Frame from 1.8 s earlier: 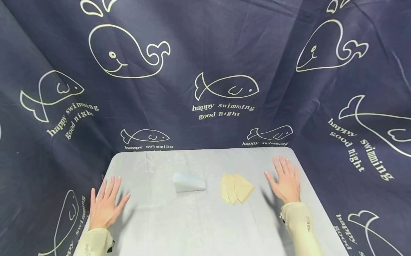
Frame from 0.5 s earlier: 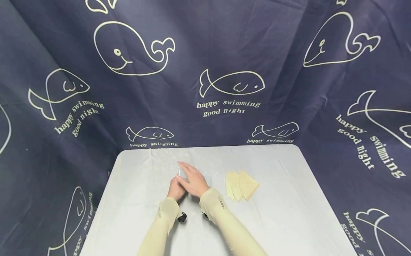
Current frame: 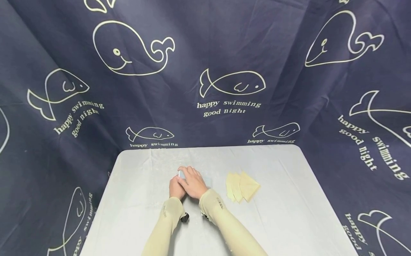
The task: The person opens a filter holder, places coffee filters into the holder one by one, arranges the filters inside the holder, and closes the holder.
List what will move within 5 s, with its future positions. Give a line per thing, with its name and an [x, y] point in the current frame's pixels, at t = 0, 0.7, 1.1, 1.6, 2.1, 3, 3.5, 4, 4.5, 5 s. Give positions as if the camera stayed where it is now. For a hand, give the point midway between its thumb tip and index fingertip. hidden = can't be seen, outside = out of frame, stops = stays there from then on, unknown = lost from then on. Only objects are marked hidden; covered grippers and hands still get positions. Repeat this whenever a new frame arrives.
translucent filter holder with hinged lid: [182, 176] [183, 176] [185, 178] [190, 180] [192, 180] stops
right hand: [181, 174] [183, 174] [187, 172] [194, 169] [203, 167] [225, 167] [232, 169] [232, 169] [249, 170] [259, 180]

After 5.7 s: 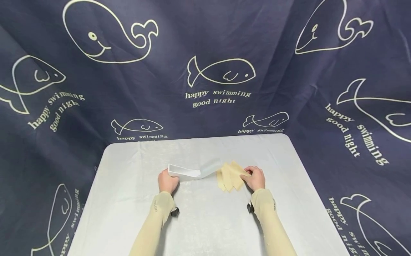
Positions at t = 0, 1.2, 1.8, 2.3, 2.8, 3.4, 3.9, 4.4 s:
brown paper coffee filter: [239, 174] [220, 156] [203, 167] [200, 163] [201, 166] [201, 165] [201, 167] [203, 173]
left hand: [179, 176] [184, 154] [198, 159] [195, 157] [200, 158] [197, 160] [198, 158] [202, 166]
right hand: [247, 175] [232, 149] [212, 159] [212, 169] [214, 173] [211, 169] [214, 168] [211, 171]

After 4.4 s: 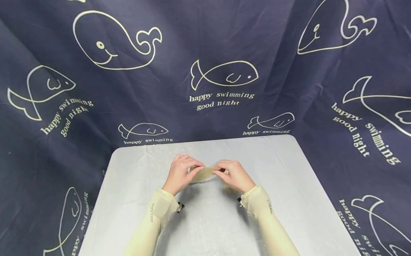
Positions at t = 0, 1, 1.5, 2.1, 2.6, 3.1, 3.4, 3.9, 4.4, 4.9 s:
translucent filter holder with hinged lid: [196, 181] [196, 181] [196, 181] [196, 181] [196, 181] [189, 176] [187, 176] stops
brown paper coffee filter: [205, 173] [207, 171] [206, 172] [207, 168] [201, 162] [188, 167] [186, 170] stops
left hand: [207, 168] [209, 167] [205, 167] [201, 163] [174, 166] [183, 174] stops
right hand: [216, 173] [218, 175] [216, 167] [216, 167] [211, 162] [198, 165] [196, 167] [195, 171] stops

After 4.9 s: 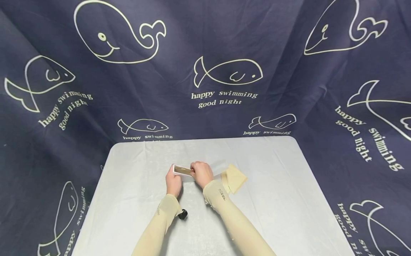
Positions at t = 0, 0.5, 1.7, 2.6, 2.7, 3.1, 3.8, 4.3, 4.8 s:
brown paper coffee filter: [236, 178] [236, 178] [236, 178] [235, 178] [236, 176] [242, 162] [218, 174] [214, 173] [213, 182]
left hand: [183, 171] [180, 173] [227, 192] [228, 198] [226, 197] [218, 184] [213, 181] [209, 179] [209, 175]
right hand: [195, 172] [196, 170] [248, 166] [246, 177] [247, 176] [254, 163] [228, 173] [225, 178] [224, 185]

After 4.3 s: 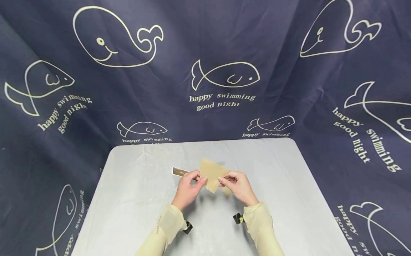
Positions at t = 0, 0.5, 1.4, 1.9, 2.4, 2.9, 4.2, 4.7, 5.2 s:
brown paper coffee filter: [211, 175] [210, 183] [207, 183] [205, 179] [207, 181] [208, 181] [207, 179] [209, 182] [208, 179]
left hand: [208, 181] [207, 177] [207, 175] [203, 173] [208, 175] [208, 173] [207, 174] [209, 176] [206, 174]
right hand: [223, 180] [223, 187] [219, 189] [219, 185] [220, 183] [222, 183] [217, 180] [217, 181] [218, 177]

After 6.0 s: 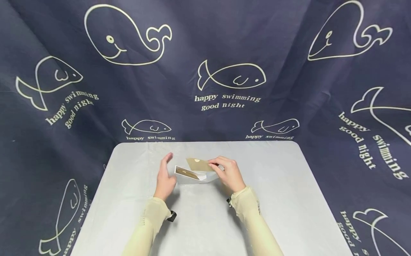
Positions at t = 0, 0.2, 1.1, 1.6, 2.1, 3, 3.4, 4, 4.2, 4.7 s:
brown paper coffee filter: [199, 165] [193, 165] [185, 172] stops
left hand: [175, 166] [180, 169] [183, 173] [183, 174] [183, 173] [182, 169] [202, 176] [227, 194] [227, 196] [225, 193]
right hand: [212, 165] [206, 165] [197, 174] [197, 177] [199, 177] [209, 165] [239, 158] [241, 179] stops

